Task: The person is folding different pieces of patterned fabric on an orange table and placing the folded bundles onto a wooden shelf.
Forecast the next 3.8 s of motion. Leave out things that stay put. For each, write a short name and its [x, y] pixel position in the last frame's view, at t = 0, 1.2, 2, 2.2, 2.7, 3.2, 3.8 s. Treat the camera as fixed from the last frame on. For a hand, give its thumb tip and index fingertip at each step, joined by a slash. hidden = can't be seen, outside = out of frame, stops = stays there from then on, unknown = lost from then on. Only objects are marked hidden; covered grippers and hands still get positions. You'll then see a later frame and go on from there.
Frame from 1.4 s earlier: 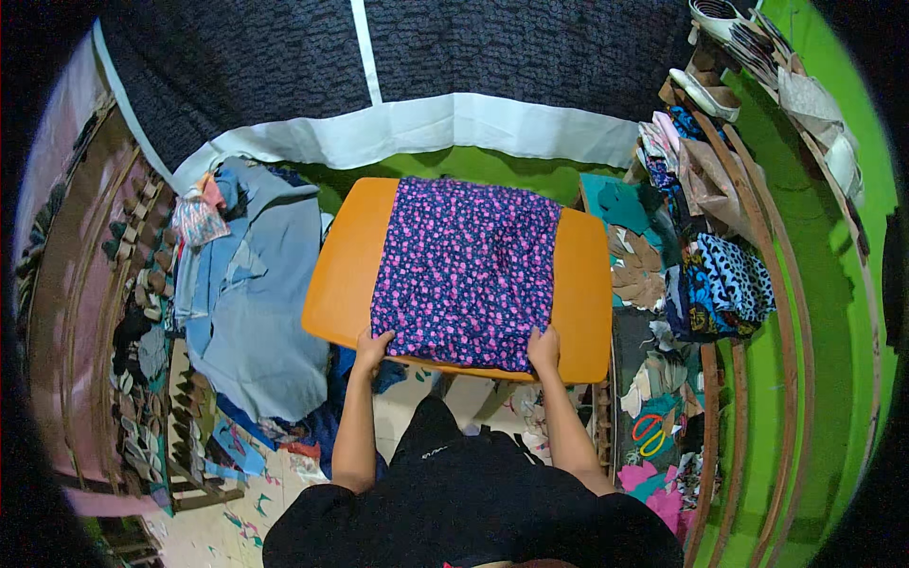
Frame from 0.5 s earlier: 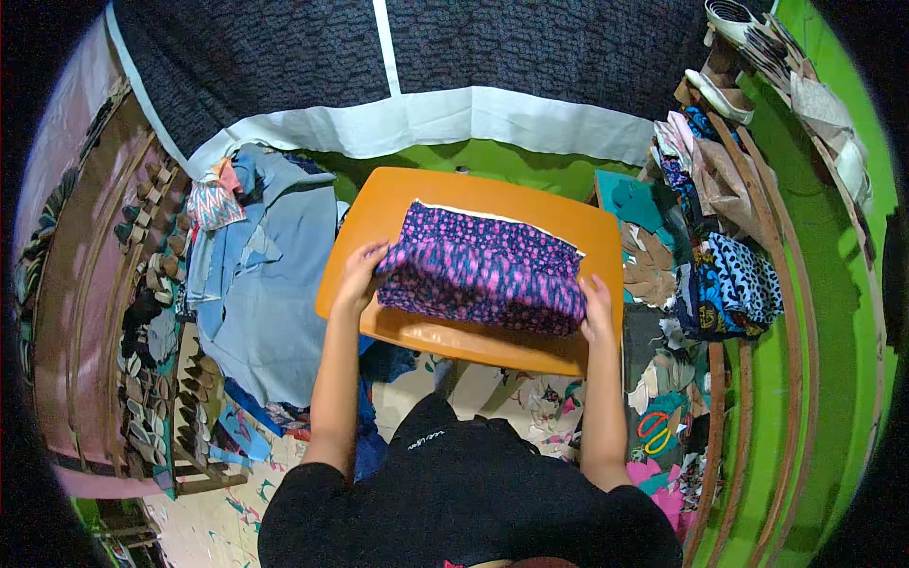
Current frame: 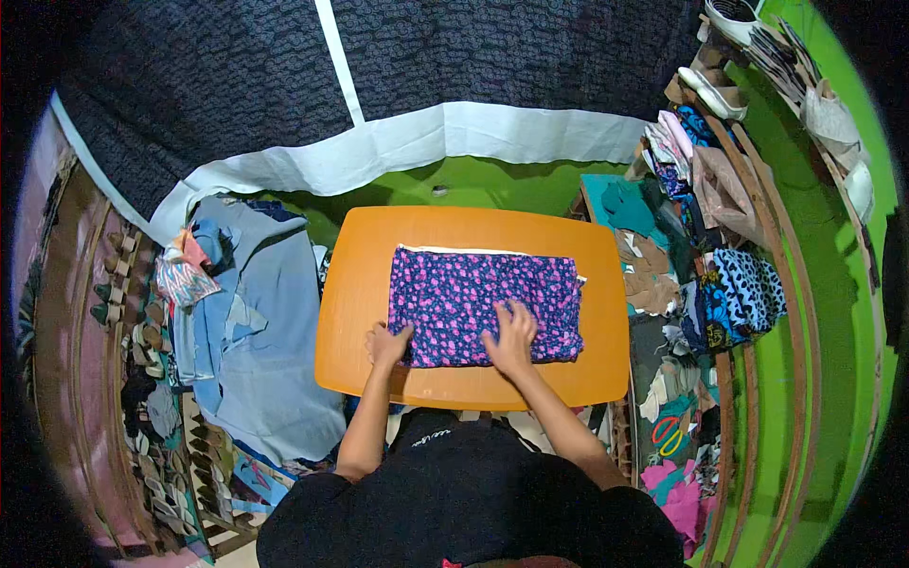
purple floral fabric: [484, 307] [532, 309] [532, 305] [531, 305] [533, 317] [538, 334] [737, 366]
left hand: [406, 329]/[382, 321] [485, 313]/[481, 302] [487, 350]/[509, 321] [502, 340]/[519, 320] [502, 308]/[493, 305] [526, 316]/[527, 310] [729, 299]/[740, 277]
right hand: [487, 334]/[501, 305] [559, 329]/[561, 313] [555, 375]/[551, 331] [557, 365]/[552, 331] [559, 304]/[575, 291] [539, 320]/[548, 302] [742, 376]/[736, 368]

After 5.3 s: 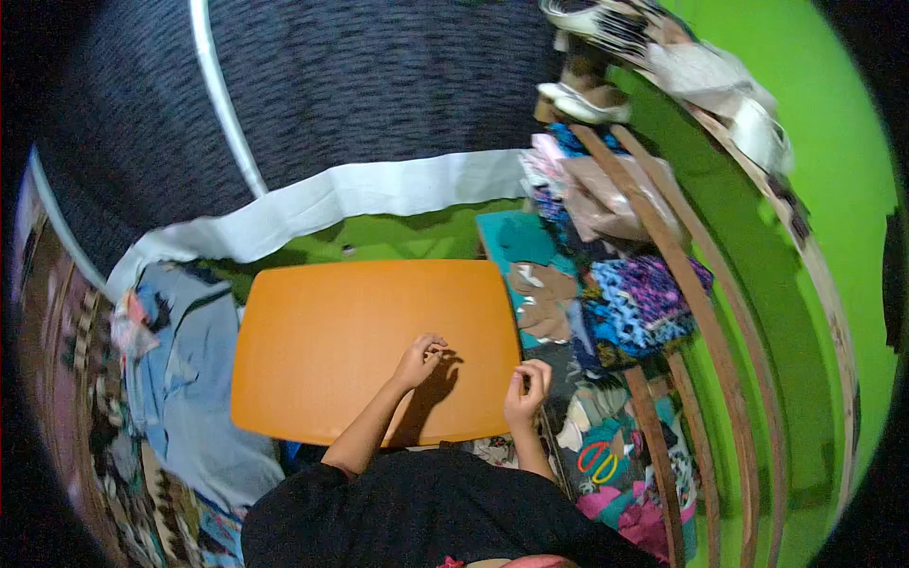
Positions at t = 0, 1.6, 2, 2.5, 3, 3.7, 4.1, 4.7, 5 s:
zigzag fabric with pink border: [134, 328] [126, 336] [88, 350] [46, 359] [228, 343] [322, 289] [325, 270] [331, 327] [238, 303]
left hand: [438, 355]/[440, 345] [131, 336]/[136, 329] [80, 367]/[81, 355] unknown
right hand: [518, 374]/[520, 370] [282, 416]/[284, 409] [258, 422]/[259, 417] [268, 429]/[268, 422] [289, 373]/[276, 385] [446, 253]/[439, 260] [476, 256]/[476, 258] [472, 266]/[469, 270] [392, 311]/[406, 297]

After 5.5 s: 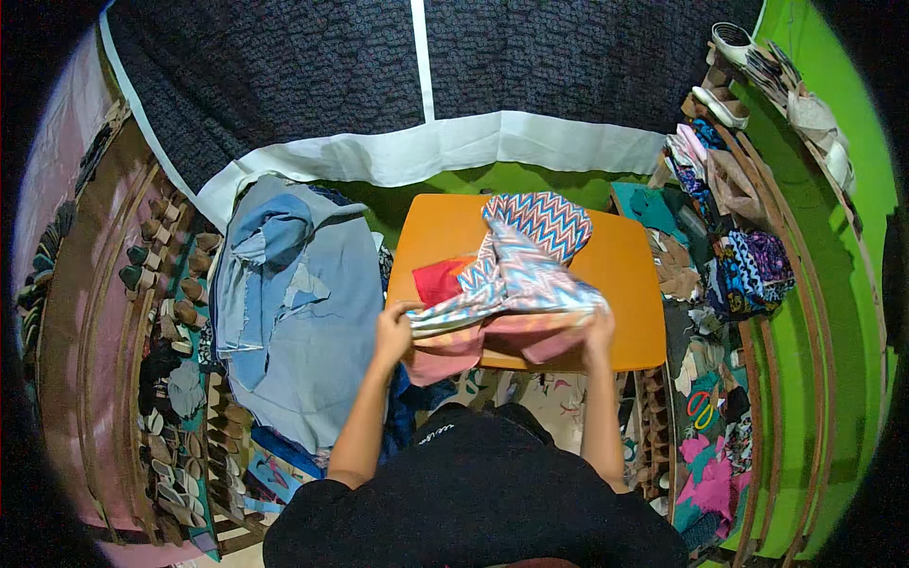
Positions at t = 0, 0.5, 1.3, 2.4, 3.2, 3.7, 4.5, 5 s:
zigzag fabric with pink border: [511, 284] [514, 293] [521, 274] [538, 256] [513, 293] [484, 345] [519, 357] [493, 341]
left hand: [403, 318]/[419, 308] [294, 258]/[286, 256] [436, 196]/[427, 192] [433, 244]/[437, 247] [422, 362]/[431, 369] [342, 423]/[356, 409] [304, 394]/[308, 378] [331, 390]/[343, 384]
right hand: [595, 308]/[592, 302] [716, 318]/[707, 314] [607, 256]/[613, 257] [598, 279]/[598, 280] [583, 362]/[581, 361] [605, 418]/[596, 407] [698, 435]/[688, 419] [631, 402]/[618, 398]

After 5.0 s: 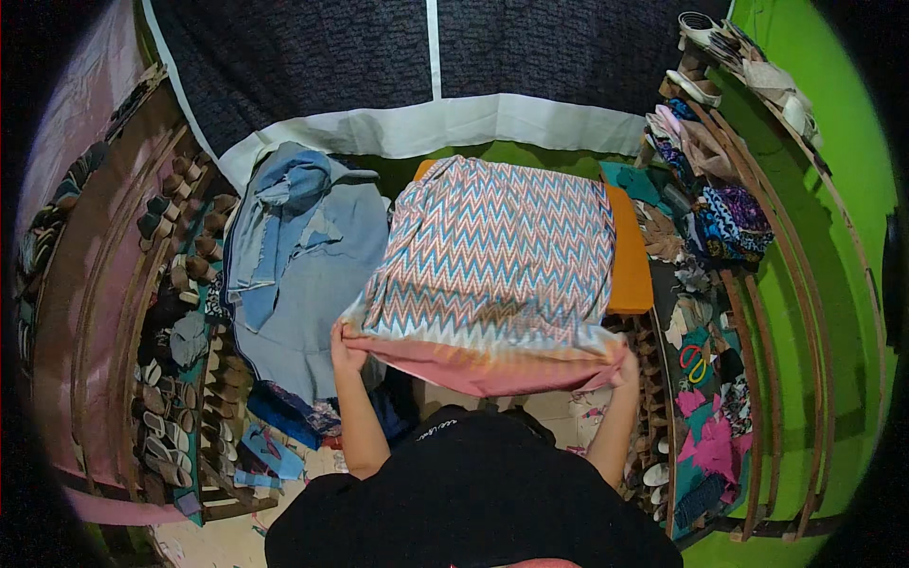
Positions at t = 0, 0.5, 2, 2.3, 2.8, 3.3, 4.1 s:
zigzag fabric with pink border: [490, 273] [507, 292] [521, 298] [512, 304] [545, 338] [552, 366] [560, 448]
left hand: [337, 325]/[348, 320] [304, 359]/[310, 346] [363, 395]/[357, 394] [353, 427]/[350, 424] [355, 452]/[347, 447] [382, 432]/[384, 430] [589, 430]/[584, 409]
right hand: [623, 340]/[609, 336] [756, 382]/[746, 375] [631, 408]/[636, 407] [624, 433]/[631, 421] [672, 439]/[677, 438] [683, 402]/[685, 400] [612, 426]/[607, 421]

